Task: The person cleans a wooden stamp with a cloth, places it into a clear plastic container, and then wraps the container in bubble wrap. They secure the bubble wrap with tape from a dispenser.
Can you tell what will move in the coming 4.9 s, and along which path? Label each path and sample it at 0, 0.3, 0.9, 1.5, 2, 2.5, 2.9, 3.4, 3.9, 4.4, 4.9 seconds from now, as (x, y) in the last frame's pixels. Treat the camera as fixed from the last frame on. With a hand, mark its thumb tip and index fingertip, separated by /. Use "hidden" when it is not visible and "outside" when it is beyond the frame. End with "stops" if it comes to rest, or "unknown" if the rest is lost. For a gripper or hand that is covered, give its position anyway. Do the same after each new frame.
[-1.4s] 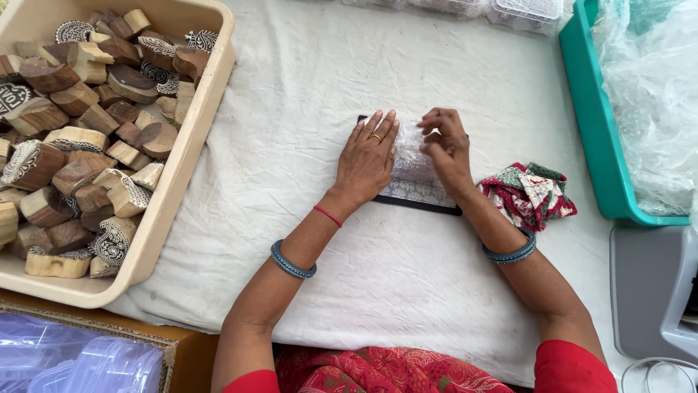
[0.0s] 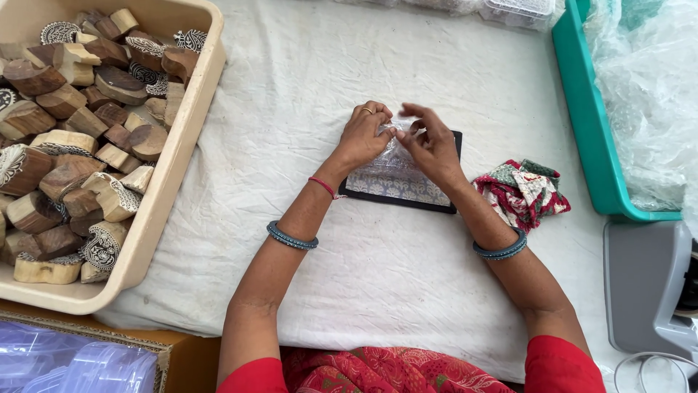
bubble-wrapped plastic container: (393, 148) (392, 145) (401, 153) (402, 151) (390, 148) (394, 152) (403, 151) (416, 153) stops
left hand: (397, 131)/(390, 128) (387, 128)/(389, 103) (399, 154)/(396, 127) (394, 154)/(396, 132) (355, 126)/(361, 106) (386, 140)/(393, 125) (398, 153)/(404, 135) (404, 157)/(408, 143) (398, 159)/(403, 145) (410, 160)/(414, 144) (408, 161)/(412, 145)
right hand: (399, 131)/(405, 114) (402, 130)/(406, 122) (406, 165)/(400, 144) (409, 157)/(406, 139) (403, 152)/(403, 129) (404, 156)/(402, 132) (412, 153)/(412, 126) (428, 163)/(427, 147) (470, 184)/(475, 164) outside outside

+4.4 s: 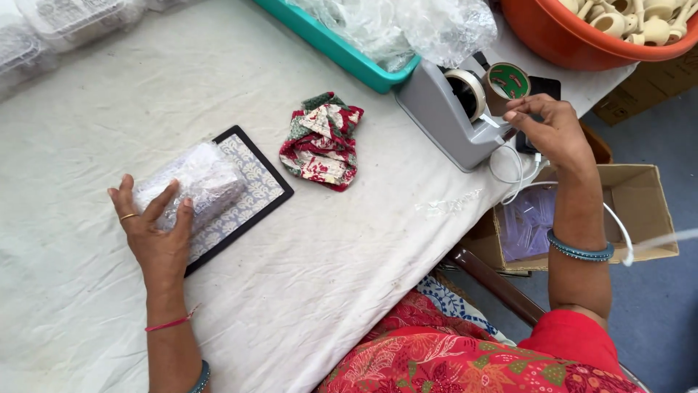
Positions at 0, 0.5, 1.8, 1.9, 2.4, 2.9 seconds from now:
bubble-wrapped plastic container: (190, 190) (190, 194) (188, 194) (185, 191) (180, 196) (168, 197)
strip of clear tape: (493, 122) (492, 126) (516, 146) (513, 141) (210, 206) (169, 188)
right hand: (512, 114)/(510, 111) (503, 126)/(504, 126) (524, 147)/(535, 156) (523, 141)/(532, 151) (219, 205)/(243, 195) (168, 189)/(191, 180)

